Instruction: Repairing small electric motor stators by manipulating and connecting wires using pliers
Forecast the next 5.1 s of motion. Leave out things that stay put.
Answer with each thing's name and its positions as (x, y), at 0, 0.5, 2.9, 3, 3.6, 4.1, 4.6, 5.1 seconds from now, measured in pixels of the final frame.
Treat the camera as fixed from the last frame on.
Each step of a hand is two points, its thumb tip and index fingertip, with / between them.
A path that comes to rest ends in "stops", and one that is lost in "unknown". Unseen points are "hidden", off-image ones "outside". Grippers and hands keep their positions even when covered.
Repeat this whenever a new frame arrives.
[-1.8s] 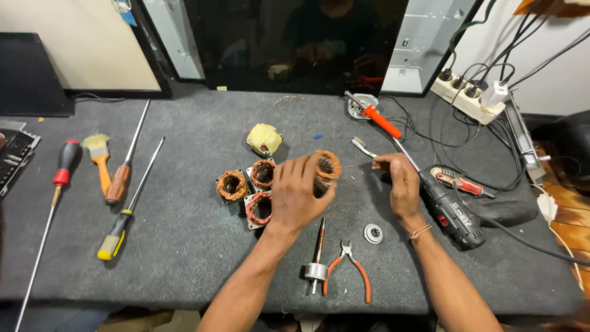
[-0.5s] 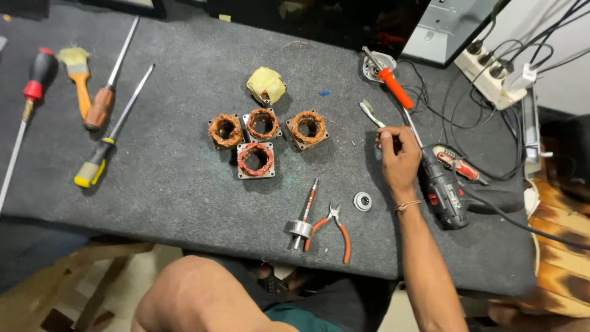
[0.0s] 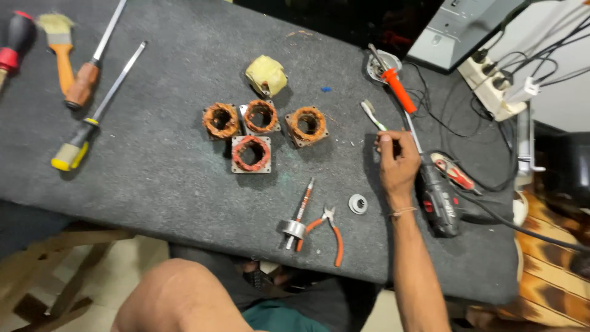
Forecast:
small round metal motor: (358, 204) (358, 204) (372, 214) (374, 214) (377, 202) (377, 210) (377, 199) (367, 128)
right hand: (387, 132)/(381, 133) (377, 145)/(373, 151) (382, 218)/(378, 214) (382, 219)/(379, 214) (379, 205)/(381, 199) (385, 207)/(384, 204) (377, 199)/(376, 195) (367, 132)/(363, 129)

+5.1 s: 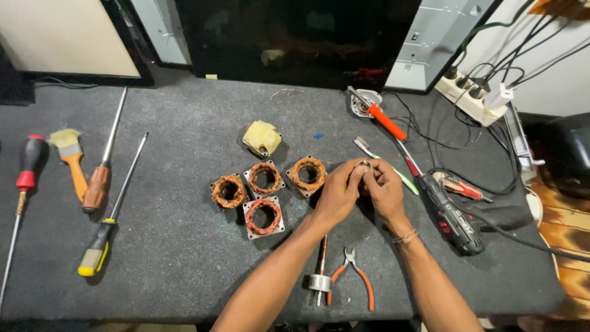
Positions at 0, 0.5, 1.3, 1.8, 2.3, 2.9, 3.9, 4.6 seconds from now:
small round metal motor: (365, 167) (368, 171) (369, 174) (368, 174) (371, 173) (384, 168) stops
orange-handled cutting pliers: (350, 274) (350, 274) (350, 274) (350, 274) (350, 274) (350, 274) (363, 255) (359, 193)
left hand: (363, 167)/(370, 163) (365, 174)/(369, 176) (364, 174)/(371, 181) (362, 174)/(370, 185) (365, 181)/(366, 176) (377, 209)/(369, 210) (365, 254)/(351, 243) (360, 180)/(361, 185)
right hand: (365, 171)/(361, 168) (376, 170)/(370, 167) (381, 167)/(370, 172) (380, 168)/(373, 176) (379, 168)/(373, 177) (395, 165)/(385, 169) (395, 161)/(383, 164) (396, 165)/(387, 169)

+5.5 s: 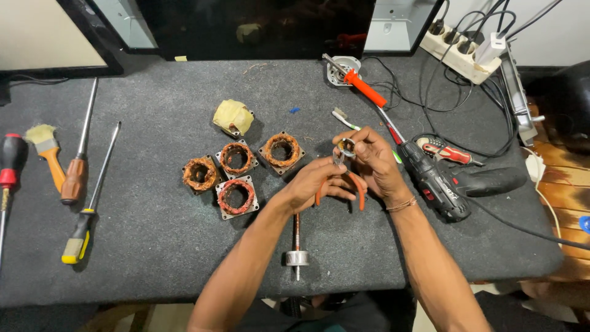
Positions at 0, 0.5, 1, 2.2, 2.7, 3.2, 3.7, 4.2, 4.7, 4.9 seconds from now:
small round metal motor: (347, 148) (343, 151) (335, 154) (341, 153) (342, 153) (336, 158) (336, 157) (341, 155) stops
left hand: (347, 168)/(354, 172) (345, 167)/(353, 170) (340, 166)/(347, 168) (343, 166)/(344, 172) (343, 169)/(344, 173) (344, 170)/(344, 174) (343, 168)/(342, 177) (346, 168)/(348, 177) stops
right hand: (356, 145)/(352, 148) (350, 150)/(346, 151) (341, 153)/(342, 152) (349, 148)/(350, 158) (347, 148)/(350, 157) (337, 156)/(343, 157) (340, 152)/(345, 157) (348, 147)/(353, 157) (352, 141)/(355, 156) (354, 141)/(354, 153)

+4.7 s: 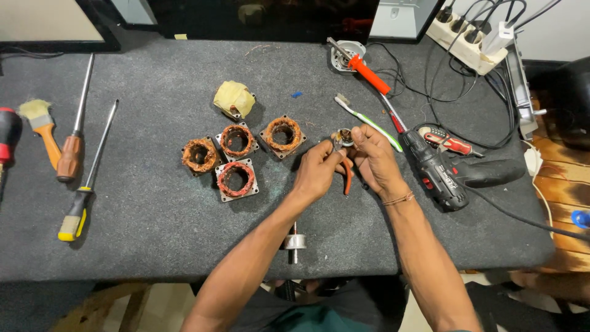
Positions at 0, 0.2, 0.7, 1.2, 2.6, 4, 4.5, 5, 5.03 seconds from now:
small round metal motor: (345, 137) (346, 137) (348, 135) (347, 136) (356, 141) (357, 140) (362, 140) (366, 144) (366, 144)
left hand: (348, 153)/(346, 164) (349, 153)/(347, 164) (350, 154)/(349, 162) (351, 152)/(350, 161) (339, 143)/(338, 159) (345, 147)/(342, 163) stops
right hand: (354, 126)/(356, 141) (356, 125)/(355, 138) (359, 124)/(355, 135) (358, 125)/(352, 131) (358, 130)/(346, 126) (358, 132)/(355, 132) (361, 127)/(358, 129) (347, 137)/(345, 146) (347, 136)/(345, 146)

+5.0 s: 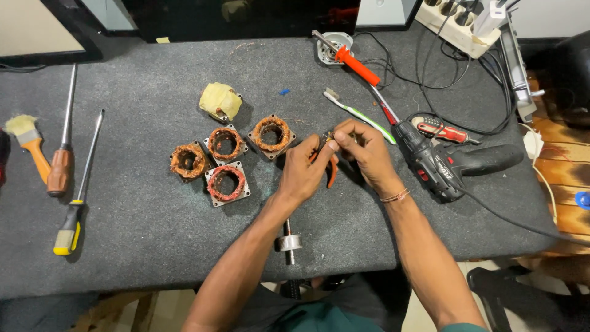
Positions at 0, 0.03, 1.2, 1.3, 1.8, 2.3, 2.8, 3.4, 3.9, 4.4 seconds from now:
small round metal motor: (356, 138) (356, 138) (360, 136) (359, 135) (359, 133) (357, 137) (357, 139) (354, 138) (353, 133) (347, 149)
orange-handled cutting pliers: (328, 160) (328, 160) (329, 156) (331, 156) (335, 159) (336, 160) (337, 161) (337, 161) (334, 161) (339, 171)
left hand: (333, 143)/(332, 159) (332, 142)/(331, 158) (326, 138)/(329, 156) (327, 140)/(329, 156) (335, 149)/(332, 160) (333, 141)/(328, 164) (333, 143)/(327, 165) (336, 142)/(328, 164) (332, 143)/(324, 165) (343, 152)/(331, 174)
right hand: (335, 132)/(334, 141) (335, 132)/(335, 141) (341, 125)/(340, 134) (344, 123)/(342, 132) (349, 121)/(345, 131) (340, 125)/(338, 134) (341, 127)/(337, 136) (338, 129)/(334, 136) (353, 120)/(349, 130) (339, 131)/(336, 140)

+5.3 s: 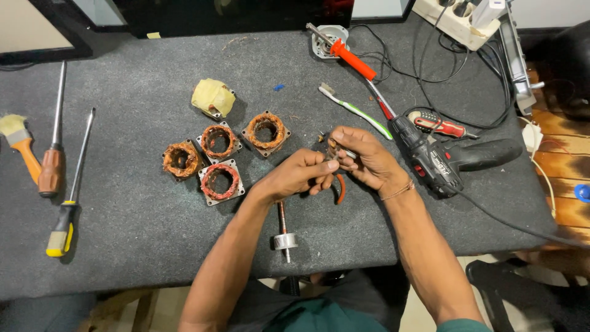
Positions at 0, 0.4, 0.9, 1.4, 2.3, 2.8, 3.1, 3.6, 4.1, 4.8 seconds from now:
small round metal motor: (343, 149) (343, 148) (347, 143) (345, 140) (349, 136) (345, 136) (345, 136) (347, 134) (345, 133) (352, 138)
orange-handled cutting pliers: (334, 175) (333, 168) (327, 161) (333, 162) (332, 161) (331, 161) (332, 161) (333, 161) (325, 155) (330, 158)
left hand: (336, 164)/(321, 181) (333, 156)/(321, 174) (325, 147)/(314, 168) (328, 145)/(317, 166) (329, 142)/(318, 165) (326, 140)/(317, 163) (323, 137)/(315, 161) (329, 141)/(319, 163) (321, 135)/(313, 159) (326, 139)/(316, 164)
right hand: (335, 133)/(336, 144) (334, 134)/(335, 142) (339, 129)/(340, 136) (331, 134)/(330, 132) (335, 131)/(335, 129) (330, 132)/(332, 127) (332, 131)/(334, 129) (334, 130)/(335, 128) (337, 129)/(335, 127) (325, 136)/(328, 131)

